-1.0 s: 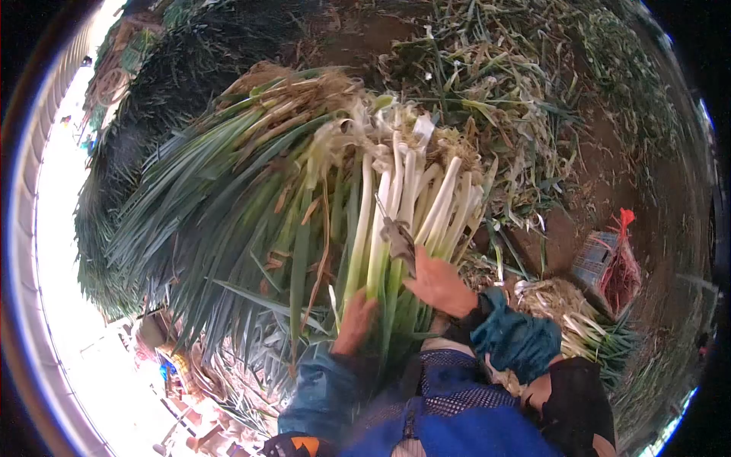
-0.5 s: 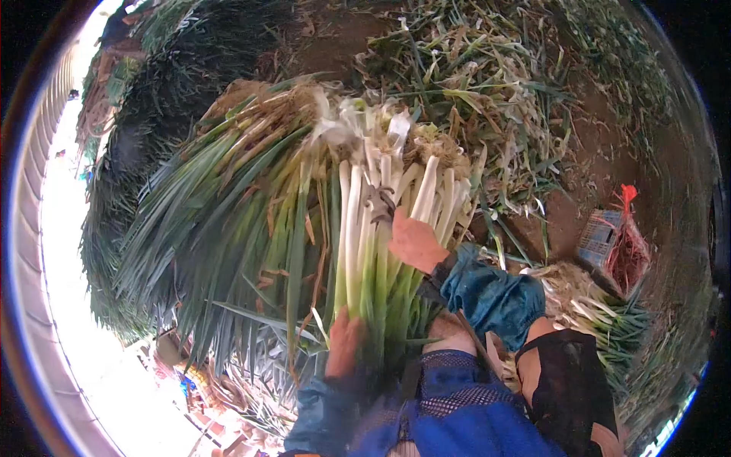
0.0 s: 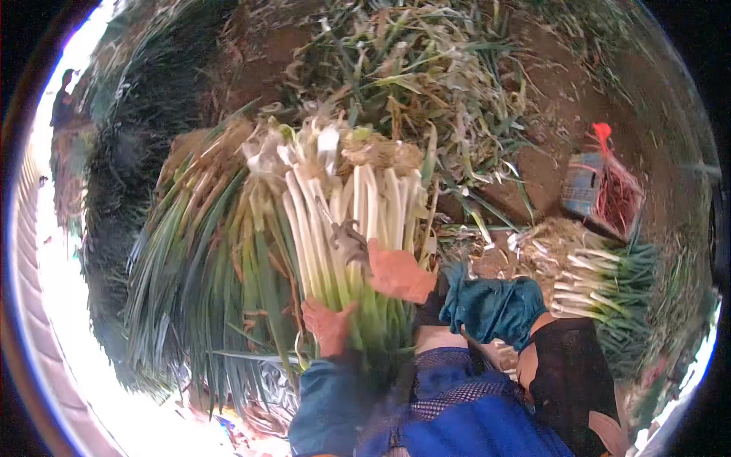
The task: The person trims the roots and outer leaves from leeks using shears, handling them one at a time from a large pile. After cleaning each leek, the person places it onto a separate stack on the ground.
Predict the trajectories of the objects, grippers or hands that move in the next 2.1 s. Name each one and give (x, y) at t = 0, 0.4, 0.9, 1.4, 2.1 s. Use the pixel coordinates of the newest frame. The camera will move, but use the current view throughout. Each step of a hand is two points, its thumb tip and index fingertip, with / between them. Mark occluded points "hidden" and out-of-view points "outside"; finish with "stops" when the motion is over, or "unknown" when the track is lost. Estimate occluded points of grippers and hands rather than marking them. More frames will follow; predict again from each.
metal trimming tool with thin tip: (348, 241) (408, 279) (523, 382) hidden hidden
left hand: (354, 306)/(308, 294) (350, 307)/(304, 296) (342, 298)/(312, 287) (402, 301)/(375, 280) (343, 307)/(302, 292)
right hand: (372, 273)/(377, 244) (421, 314)/(429, 287) (502, 398)/(507, 392) (539, 452)/(541, 453) (463, 341)/(468, 326)

